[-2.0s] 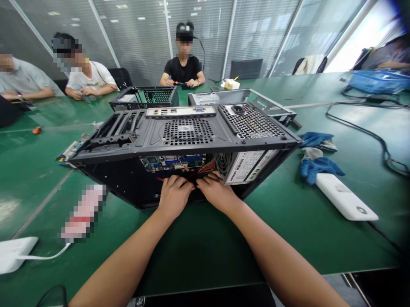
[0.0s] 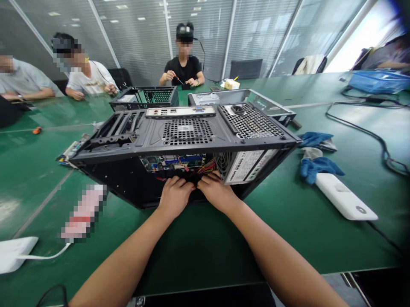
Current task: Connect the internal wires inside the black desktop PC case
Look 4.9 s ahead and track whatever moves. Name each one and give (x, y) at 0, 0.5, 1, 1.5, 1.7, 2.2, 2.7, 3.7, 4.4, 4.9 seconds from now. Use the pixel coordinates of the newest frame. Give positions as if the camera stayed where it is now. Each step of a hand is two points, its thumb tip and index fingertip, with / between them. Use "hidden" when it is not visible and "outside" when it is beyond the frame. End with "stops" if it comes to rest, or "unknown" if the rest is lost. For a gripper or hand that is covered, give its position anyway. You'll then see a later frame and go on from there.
right hand: (200, 185)/(202, 189) (202, 184)/(202, 189) (201, 184)/(201, 188) (201, 184)/(201, 188) (201, 184)/(201, 188) (201, 184)/(200, 187) (199, 184)/(198, 185) (195, 173)/(200, 182) stops

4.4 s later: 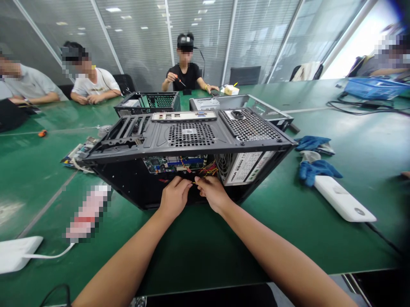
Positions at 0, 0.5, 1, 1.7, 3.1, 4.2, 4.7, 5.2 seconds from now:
left hand: (189, 184)/(192, 184) (191, 185)/(194, 184) (194, 187)/(197, 188) stops

